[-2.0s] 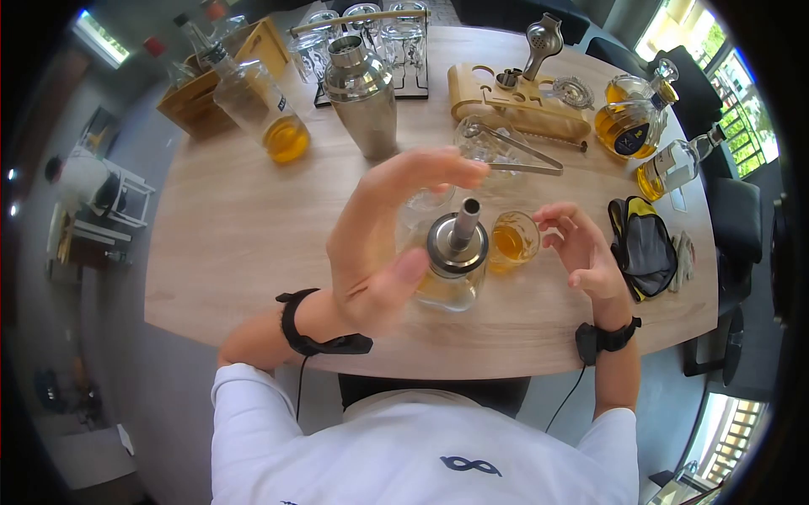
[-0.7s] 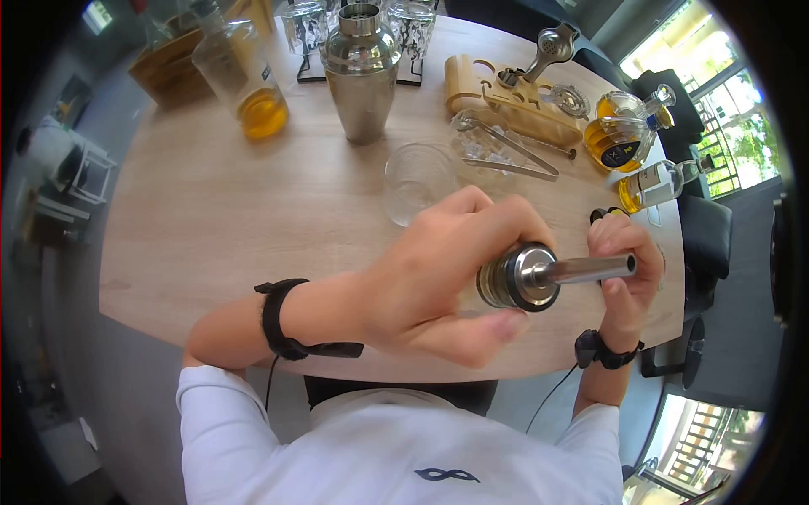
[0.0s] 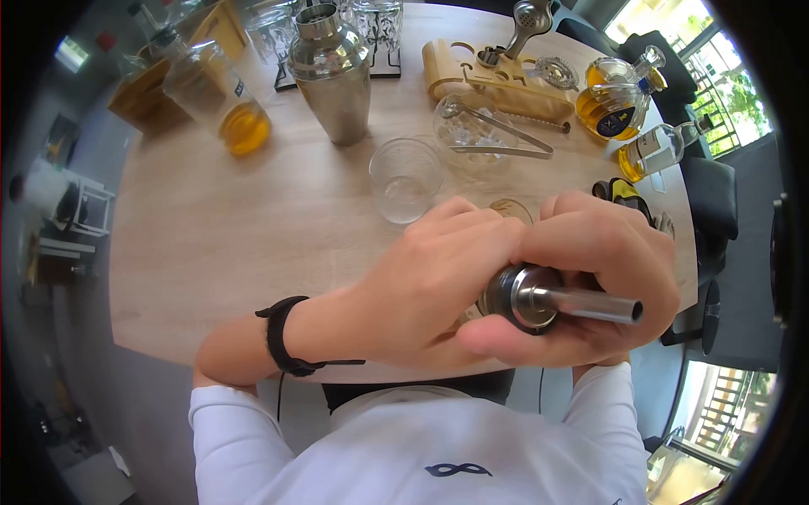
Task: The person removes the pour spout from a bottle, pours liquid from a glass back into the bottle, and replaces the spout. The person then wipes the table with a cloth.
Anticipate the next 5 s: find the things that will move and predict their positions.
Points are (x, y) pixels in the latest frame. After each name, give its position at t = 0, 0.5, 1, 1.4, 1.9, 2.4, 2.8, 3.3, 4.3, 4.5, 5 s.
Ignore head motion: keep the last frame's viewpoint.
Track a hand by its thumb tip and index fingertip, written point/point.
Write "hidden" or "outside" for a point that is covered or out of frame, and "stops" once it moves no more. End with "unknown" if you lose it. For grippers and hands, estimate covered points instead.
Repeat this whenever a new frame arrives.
clear whisky bottle with green and white label: (487, 302) (486, 308) (473, 316) (485, 303) (449, 216) (453, 220) (461, 218) (457, 218) (458, 228) stops
metal pour spout: (546, 300) (591, 308) (702, 143) (585, 188) (579, 196) (578, 195) (578, 195) hidden hidden hidden hidden
small patterned drinking glass: (509, 213) (509, 213) (509, 213) (509, 213) (509, 213) (509, 213) (527, 220) (626, 143) (553, 113) (553, 117) (559, 126)
left hand: (513, 332)/(524, 262) (515, 347)/(536, 291) (510, 331)/(527, 314) (505, 299)/(526, 284) (462, 214)/(480, 185) (463, 211)/(473, 189) (468, 214)/(471, 191) (475, 210)/(473, 194) (478, 237)/(482, 187) (481, 220)/(475, 182) (476, 238)/(479, 184)
right hand: (442, 368)/(516, 248) (469, 390)/(505, 266) (707, 140)/(676, 117) (573, 202)/(589, 197) (575, 223)/(594, 193) (504, 275)/(497, 196) (509, 257)/(511, 188) (619, 226)/(613, 34) (566, 197)/(571, 16) (556, 197)/(575, 20) (577, 210)/(591, 14)

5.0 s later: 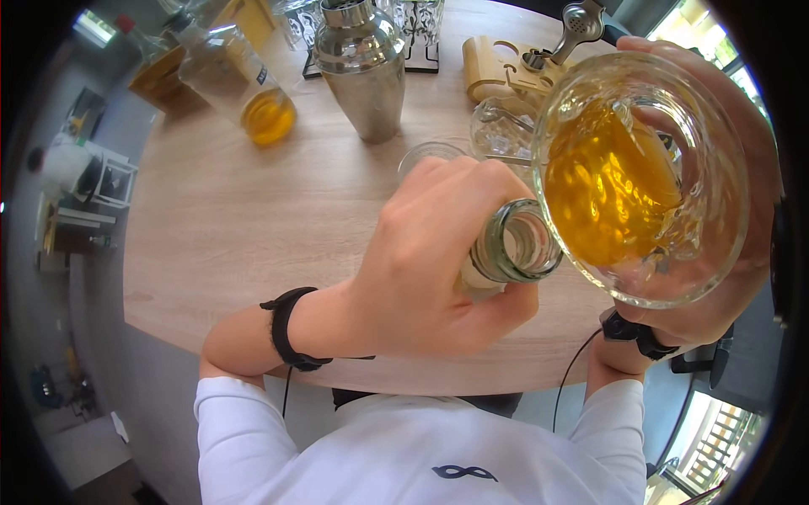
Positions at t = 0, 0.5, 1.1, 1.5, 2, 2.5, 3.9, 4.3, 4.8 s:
clear whisky bottle with green and white label: (488, 264) (489, 263) (468, 246) stops
left hand: (509, 277)/(522, 221) (511, 281)/(520, 220) (462, 346)/(460, 78) (356, 307)/(380, 160) (403, 310)/(406, 191) (409, 307)/(409, 193) (402, 300)/(424, 197) (407, 297)/(427, 199) (318, 244)/(321, 151)
right hand: (624, 265)/(680, 43) (627, 262)/(662, 55) (620, 238)/(673, 51) (625, 238)/(672, 65) (608, 244)/(621, 35) (587, 245)/(564, 13) (616, 244)/(682, 79) (632, 247)/(678, 72) (635, 254)/(679, 62)

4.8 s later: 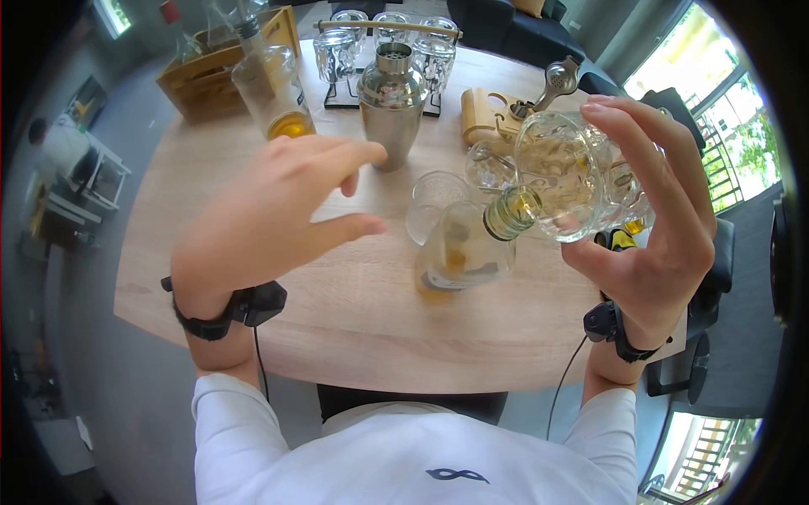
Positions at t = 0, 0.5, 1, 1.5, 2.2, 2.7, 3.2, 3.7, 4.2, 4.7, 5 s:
clear whisky bottle with green and white label: (468, 245) (468, 245) (468, 245) (468, 245) (468, 245) (473, 246) (310, 220) (201, 244) (254, 278) (380, 338) (379, 336)
metal pour spout: hidden hidden (585, 251) (585, 251) (585, 251) (585, 251) (585, 251) (586, 245) (626, 255) (404, 385) (386, 366)
small patterned drinking glass: (579, 177) (579, 180) (575, 180) (578, 180) (592, 227) (552, 306) (543, 314) stops
left hand: (366, 229)/(378, 160) (362, 228)/(380, 155) (367, 230)/(383, 159) (417, 290)/(480, 171) (455, 290)/(489, 176) (472, 282)/(485, 212) (307, 252)/(302, 151) (202, 258)/(179, 196) (274, 303)/(244, 228) (390, 378)/(397, 297) (391, 380)/(400, 296)
right hand: (586, 226)/(593, 115) (604, 226)/(588, 119) (621, 223)/(571, 121) (619, 213)/(558, 128) (582, 262)/(610, 181) (548, 326)/(569, 278) (534, 337)/(557, 290) (588, 257)/(600, 229) (614, 255)/(622, 243) (412, 415)/(411, 336) (390, 393)/(389, 328)

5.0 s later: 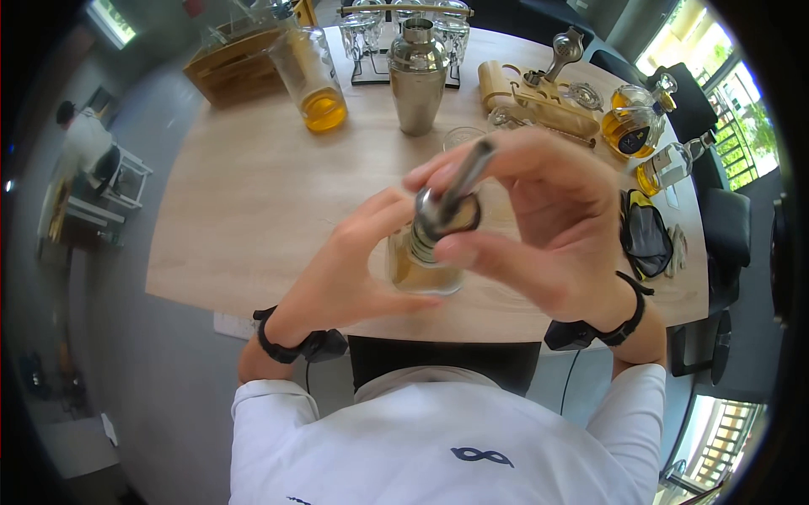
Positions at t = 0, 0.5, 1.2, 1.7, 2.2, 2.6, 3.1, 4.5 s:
clear whisky bottle with green and white label: (423, 259) (411, 266) (282, 193) (229, 158) stops
metal pour spout: (449, 206) (439, 221) (214, 132) (171, 109) stops
small patterned drinking glass: (568, 258) (568, 258) (568, 258) (579, 227) (602, 171) (593, 173) stops
clear tumbler: (464, 139) (464, 139) (464, 139) (464, 139) (476, 156) (482, 135) (467, 125) (467, 125)
gray and yellow cloth: (645, 235) (645, 235) (645, 235) (645, 235) (645, 235) (639, 234) (598, 243) (462, 206)
left hand: (436, 299)/(442, 215) (431, 299)/(437, 212) (290, 202)/(269, 145) (239, 148)/(181, 107) (471, 177)/(494, 120) (476, 139)/(495, 94) (387, 173)/(387, 153) (374, 198)/(366, 182)
right hand: (447, 262)/(446, 185) (417, 240)/(445, 220) (567, 277)/(591, 226) (581, 238)/(610, 189) (605, 184)/(623, 153) (638, 238)/(646, 215) (592, 264)/(591, 226) (463, 237)/(438, 192)

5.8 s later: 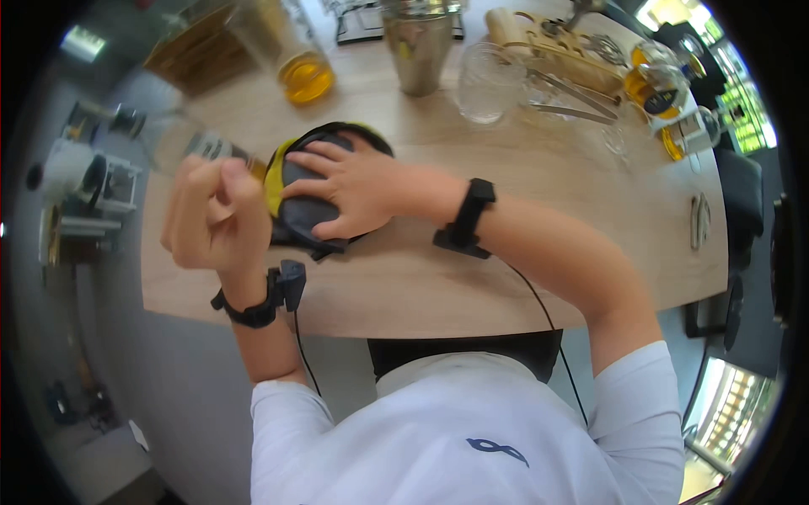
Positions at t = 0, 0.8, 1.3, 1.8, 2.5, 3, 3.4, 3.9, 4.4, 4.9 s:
clear whisky bottle with green and white label: (196, 145) (196, 145) (196, 145) (196, 145) (183, 177) (176, 184) (191, 172) (247, 143) (220, 162) (185, 180)
metal pour spout: (116, 117) (116, 117) (116, 117) (116, 117) (103, 160) (96, 169) (111, 139) (147, 92) (124, 119) (100, 165)
gray and yellow cloth: (326, 187) (487, 187) (407, 180) (298, 166) (267, 145) (259, 145) (359, 237) (586, 260) (455, 229) (289, 166)
left hand: (222, 160)/(230, 168) (288, 136)/(295, 125) (165, 160)/(169, 143) (141, 158)/(112, 186) (166, 140)/(137, 163) (154, 148)/(126, 178) (174, 133)/(142, 150) (241, 105)/(197, 104) (204, 123)/(140, 141) (162, 148)/(134, 164)
right hand: (322, 230)/(288, 191) (477, 227)/(460, 171) (400, 219)/(376, 163) (293, 208)/(267, 157) (250, 184)/(240, 139) (242, 177)/(236, 133) (365, 276)/(327, 240) (589, 290)/(572, 257) (466, 271)/(418, 221) (267, 196)/(248, 177)

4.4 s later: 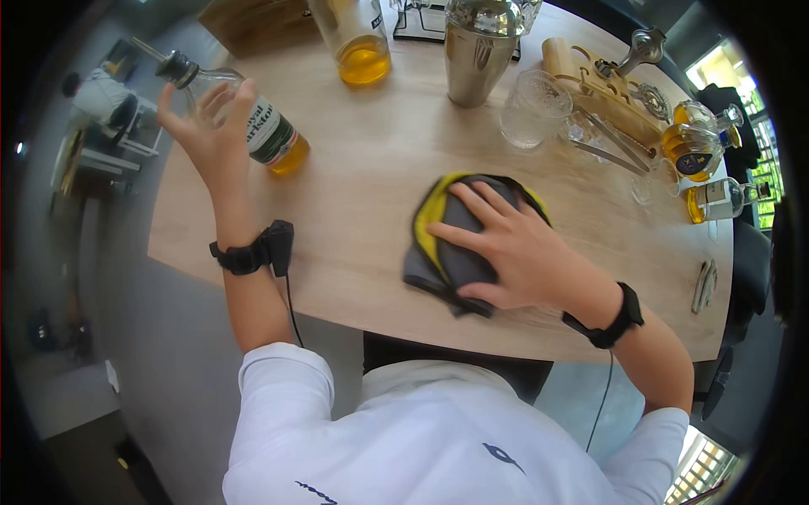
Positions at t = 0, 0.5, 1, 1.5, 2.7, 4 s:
clear whisky bottle with green and white label: (255, 126) (214, 138) (216, 136) (216, 135) (219, 132) (186, 161)
metal pour spout: (168, 63) (134, 101) (134, 101) (136, 99) (140, 89) (117, 129)
gray and yellow cloth: (473, 242) (319, 146) (533, 298) (370, 158) (561, 278) (290, 114)
left hand: (249, 84)/(180, 88) (200, 100)/(168, 109) (198, 97)/(169, 105) (201, 94)/(169, 101) (200, 95)/(174, 98) (169, 125)/(141, 140)
right hand: (473, 286)/(437, 227) (293, 170)/(279, 147) (528, 333)/(500, 305) (343, 187)/(331, 142) (540, 309)/(537, 261) (262, 141)/(265, 102)

